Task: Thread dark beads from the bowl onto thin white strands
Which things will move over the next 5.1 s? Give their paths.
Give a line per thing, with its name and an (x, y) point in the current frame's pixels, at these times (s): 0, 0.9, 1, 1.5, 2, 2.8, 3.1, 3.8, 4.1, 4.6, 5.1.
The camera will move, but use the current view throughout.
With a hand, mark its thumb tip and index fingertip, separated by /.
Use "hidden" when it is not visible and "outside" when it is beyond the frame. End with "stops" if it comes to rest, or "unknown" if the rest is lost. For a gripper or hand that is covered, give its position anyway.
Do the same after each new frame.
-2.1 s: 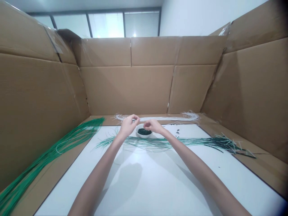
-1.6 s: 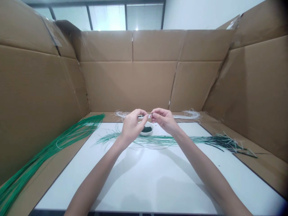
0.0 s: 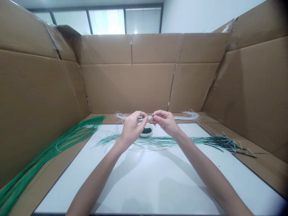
thin white strand with beads: (141, 118) (144, 119) (145, 119) (146, 120) (146, 120) (146, 119) (146, 120) (147, 119) (147, 119) (146, 120) (145, 120)
left hand: (147, 117)/(147, 119) (149, 119)/(150, 121) (150, 119)/(151, 121) (150, 120)/(151, 121) (150, 119)/(151, 120) (150, 120)/(152, 121) stops

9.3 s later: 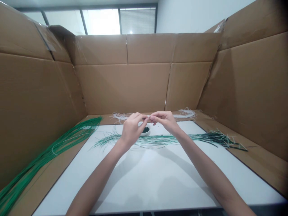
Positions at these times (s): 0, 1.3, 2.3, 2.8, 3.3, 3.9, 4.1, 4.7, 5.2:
thin white strand with beads: (143, 119) (145, 119) (130, 117) (131, 117) (137, 117) (143, 118) stops
left hand: (148, 119)/(149, 120) (147, 121)/(149, 118) (135, 116)/(136, 118) (136, 116)/(137, 118) (142, 115)/(143, 117) (147, 118)/(149, 118) stops
right hand: (151, 118)/(149, 119) (150, 119)/(150, 119) (143, 132)/(141, 132) (145, 129)/(141, 130) (149, 117)/(147, 114) (153, 117)/(152, 116) stops

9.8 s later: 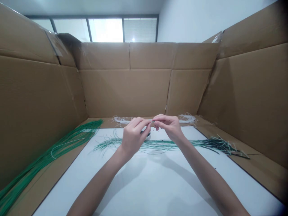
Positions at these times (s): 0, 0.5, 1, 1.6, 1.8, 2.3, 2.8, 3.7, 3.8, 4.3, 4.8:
thin white strand with beads: (148, 123) (149, 124) (149, 124) (149, 124) (149, 124) (149, 125) (147, 126) (144, 126) (144, 126) (136, 123) (132, 122)
left hand: (150, 125)/(152, 124) (150, 125)/(153, 124) (151, 125)/(153, 125) (150, 126)/(152, 126) (150, 126)/(152, 126) (151, 127)/(154, 126) (150, 126)/(153, 125) (152, 126)/(150, 128) (149, 126)/(148, 127) (141, 121)/(143, 123) (136, 119)/(138, 121)
right hand: (155, 123)/(154, 122) (154, 125)/(154, 123) (156, 124)/(155, 123) (156, 124)/(155, 122) (156, 125)/(155, 123) (156, 126)/(154, 125) (156, 124)/(154, 124) (155, 125)/(153, 127) (155, 124)/(154, 126) (146, 122)/(144, 124) unknown

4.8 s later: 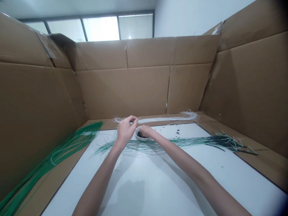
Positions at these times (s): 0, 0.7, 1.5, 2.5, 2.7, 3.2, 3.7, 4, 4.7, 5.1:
thin white strand with beads: (132, 123) (135, 123) (136, 124) (145, 124) (145, 124) (145, 125) stops
dark bead: hidden hidden (146, 122) (154, 121) (154, 122) (153, 122) (153, 123) (152, 122) (152, 123) hidden
left hand: (137, 120)/(138, 121) (141, 122)/(141, 124) (140, 122)/(142, 123) (149, 124)/(151, 125) (148, 124)/(151, 125) (148, 125)/(150, 125) (150, 125)/(152, 125) (150, 125)/(151, 125) (150, 125)/(151, 126) (151, 128)/(153, 122)

